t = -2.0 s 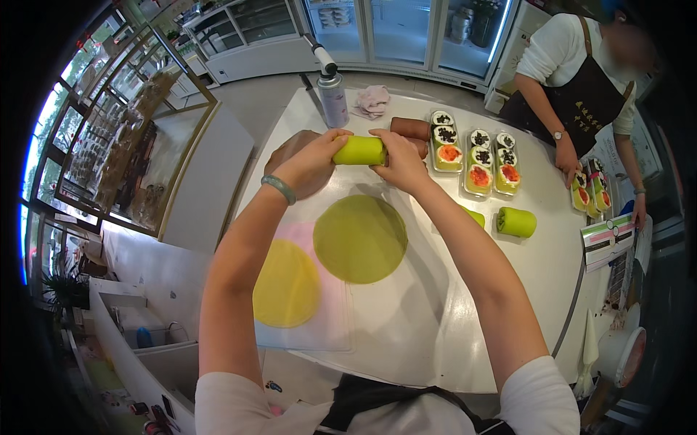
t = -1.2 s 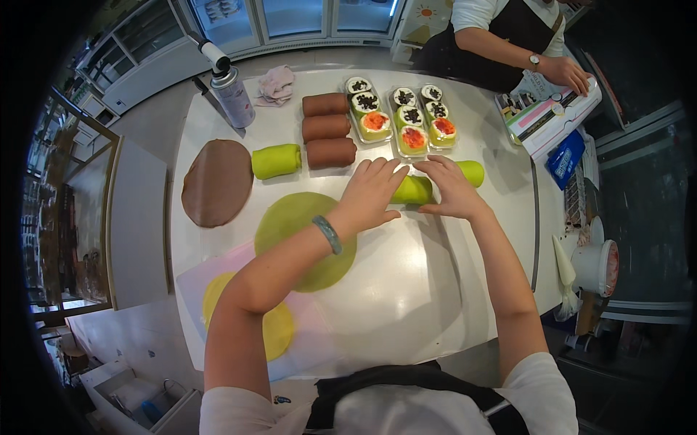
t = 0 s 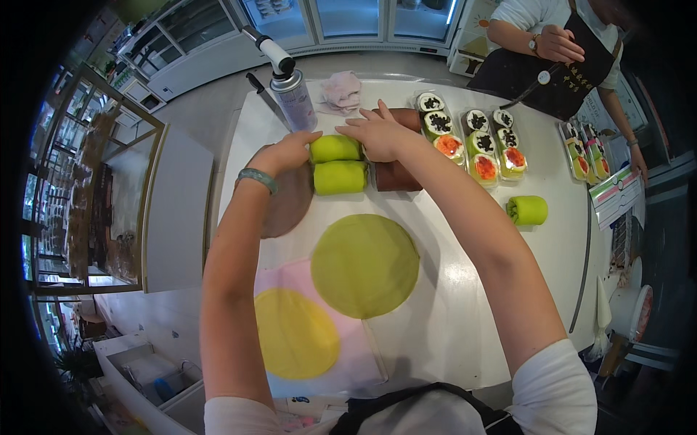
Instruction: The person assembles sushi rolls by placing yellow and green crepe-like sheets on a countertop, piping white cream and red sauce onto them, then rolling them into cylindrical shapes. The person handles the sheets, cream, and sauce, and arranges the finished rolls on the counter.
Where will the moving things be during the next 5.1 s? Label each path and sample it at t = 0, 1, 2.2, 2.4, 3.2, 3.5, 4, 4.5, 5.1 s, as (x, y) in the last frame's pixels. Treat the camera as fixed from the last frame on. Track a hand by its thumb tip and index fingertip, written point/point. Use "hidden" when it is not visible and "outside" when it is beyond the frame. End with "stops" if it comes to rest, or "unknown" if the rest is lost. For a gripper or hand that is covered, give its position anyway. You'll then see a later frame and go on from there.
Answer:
green crepe roll: (527, 210) (491, 182) (332, 119) stops
left hand: (300, 156)/(316, 131) (475, 204)/(480, 162) (224, 289)/(215, 256) (273, 367)/(266, 356) (343, 405)/(332, 396) (303, 377)/(296, 373) (313, 357)/(308, 355) (330, 345)/(319, 342) (317, 335)/(309, 332)
right hand: (368, 148)/(336, 128) (502, 203)/(499, 159) (371, 150)/(342, 125) (406, 313)/(390, 301) (447, 385)/(439, 379) (373, 372)/(368, 367) (346, 336)/(341, 333) (332, 331)/(329, 328) (320, 334)/(317, 321)

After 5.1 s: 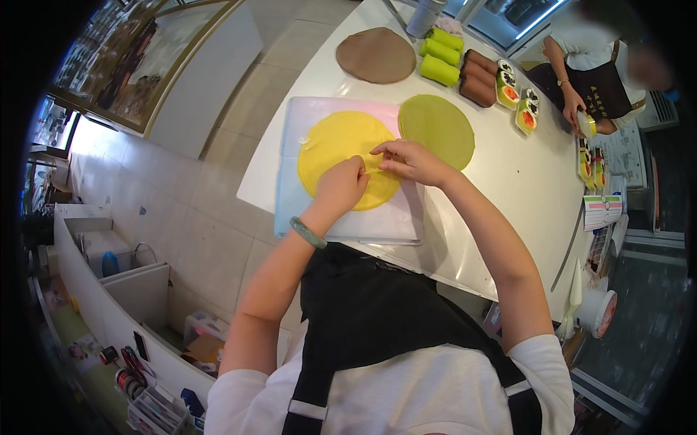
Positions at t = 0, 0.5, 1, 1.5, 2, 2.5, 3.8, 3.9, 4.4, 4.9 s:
yellow crepe: (350, 159) (349, 154) (328, 107) (479, 199) (519, 171) (496, 180) stops
left hand: (368, 179)/(359, 176) (343, 184)/(333, 181) (301, 83)/(298, 86) (438, 179)/(440, 174) (499, 164)/(496, 160) (457, 208)/(464, 198) (345, 212)/(344, 206) (348, 208)/(346, 202) (347, 183)/(340, 177) (319, 114)/(316, 119)
right hand: (380, 171)/(381, 161) (363, 153)/(364, 149) (340, 73)/(342, 73) (498, 198)/(496, 189) (526, 188)/(525, 183) (497, 219)/(499, 212) (380, 206)/(381, 200) (377, 206)/(378, 200) (367, 185)/(374, 181) (374, 112)/(376, 116)

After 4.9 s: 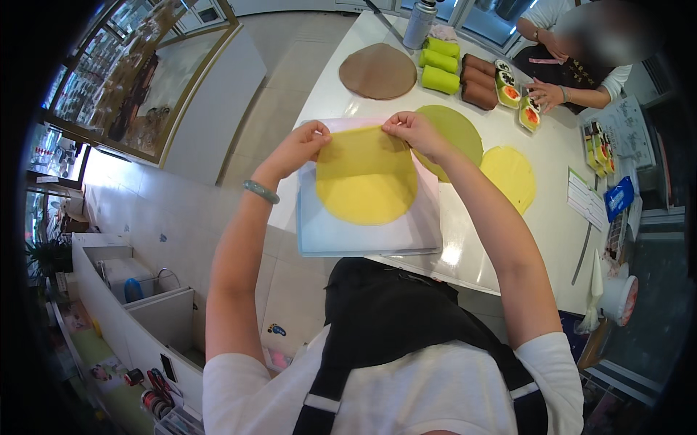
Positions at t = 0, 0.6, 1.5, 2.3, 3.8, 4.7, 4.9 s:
yellow crepe: (364, 165) (475, 195) (502, 221) (495, 223) stops
yellow crepe: (367, 203) (367, 203) (367, 203) (367, 203) (366, 177) stops
left hand: (330, 136)/(327, 141) (427, 188)/(428, 182) (466, 239)/(468, 232) (363, 230)/(361, 221) (371, 225)/(372, 219) (374, 219)/(372, 215) (374, 219)/(371, 215)
right hand: (381, 128)/(384, 132) (501, 206)/(495, 205) (498, 254)/(498, 248) (396, 221)/(396, 214) (388, 223)/(388, 219) stops

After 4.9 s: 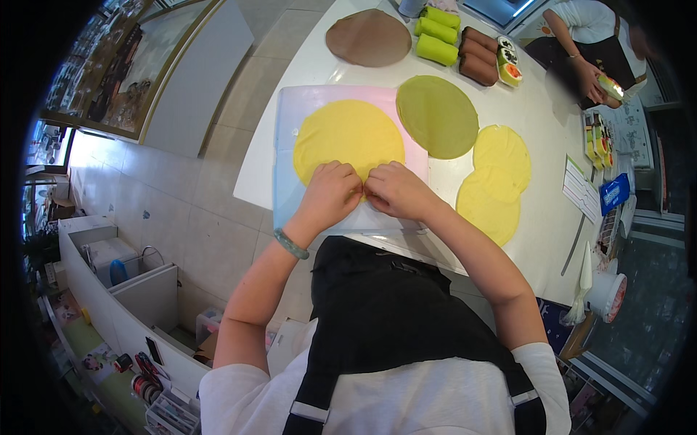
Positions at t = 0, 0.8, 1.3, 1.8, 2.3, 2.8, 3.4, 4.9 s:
yellow crepe: (348, 149) (348, 147) (348, 138) (362, 67) (520, 222) (555, 185) (547, 192) (546, 192)
left hand: (358, 195)/(354, 190) (348, 185)/(343, 179) (323, 156)/(320, 152) (325, 55)/(325, 56) (508, 181)/(501, 181) (536, 190)/(533, 186) (513, 224)/(525, 205) (356, 207)/(353, 198)
right hand: (371, 198)/(373, 194) (367, 175)/(372, 170) (364, 128)/(369, 130) (393, 45)/(396, 50) (544, 206)/(542, 207) (556, 207)/(554, 206) (547, 224)/(552, 209) (368, 203)/(370, 198)

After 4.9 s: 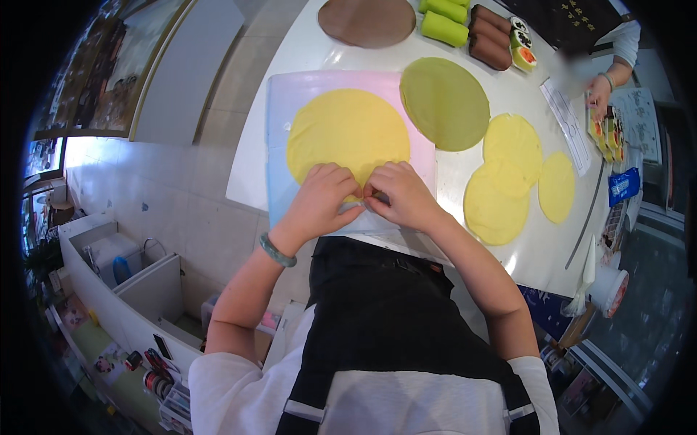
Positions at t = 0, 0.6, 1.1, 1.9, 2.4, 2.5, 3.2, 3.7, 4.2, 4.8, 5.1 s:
yellow crepe: (348, 142) (349, 143) (347, 142) (347, 141) (347, 140) (348, 140) (356, 128) (367, 56) (418, 52) (349, 25) outside
left hand: (358, 206)/(354, 196) (357, 200)/(357, 190) (356, 206)/(358, 191) (348, 180)/(340, 172) (326, 167)/(323, 161) (324, 160)/(321, 156) (317, 135)/(315, 132) (316, 26)/(326, 29) outside (372, 2)/(369, 12) outside
right hand: (370, 200)/(373, 195) (371, 196)/(372, 188) (370, 196)/(373, 190) (367, 165)/(371, 159) (366, 149)/(372, 150) (369, 142)/(374, 145) (374, 93)/(374, 98) (403, 13)/(401, 18) (471, 3)/(461, 8) (429, 39)/(439, 34) (393, 151)/(409, 152)

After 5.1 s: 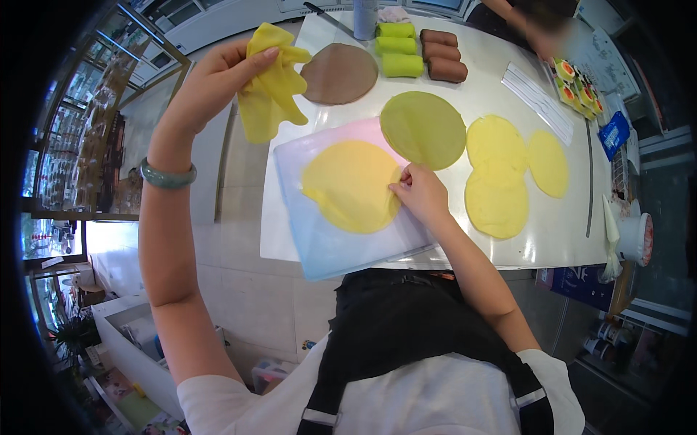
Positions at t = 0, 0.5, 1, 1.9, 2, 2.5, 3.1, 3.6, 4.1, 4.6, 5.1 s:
yellow crepe: (270, 83) (271, 77) (422, 60) (601, 161) (596, 161) stops
yellow crepe: (353, 186) (336, 185) (558, 208) (611, 292) (612, 287) (631, 234) (605, 223) (592, 198) (543, 201) (544, 202) (538, 202)
left hand: (276, 56)/(280, 63) (271, 48)/(274, 56) (431, 39)/(429, 54) (589, 164)/(598, 154) (583, 170)/(594, 161) (602, 249)/(605, 236) (580, 235)/(585, 230) (574, 202)/(574, 199) (533, 226)/(536, 220) (523, 203)/(524, 194) (515, 182)/(515, 180)
right hand: (392, 184)/(406, 182) (351, 175)/(359, 170) (578, 214)/(582, 212) (619, 295)/(621, 294) (619, 291)/(622, 289) (632, 233)/(634, 228) (619, 226)/(616, 213) (604, 209)/(597, 198) (559, 226)/(554, 219) (565, 207)/(565, 205) (559, 199)/(560, 202)

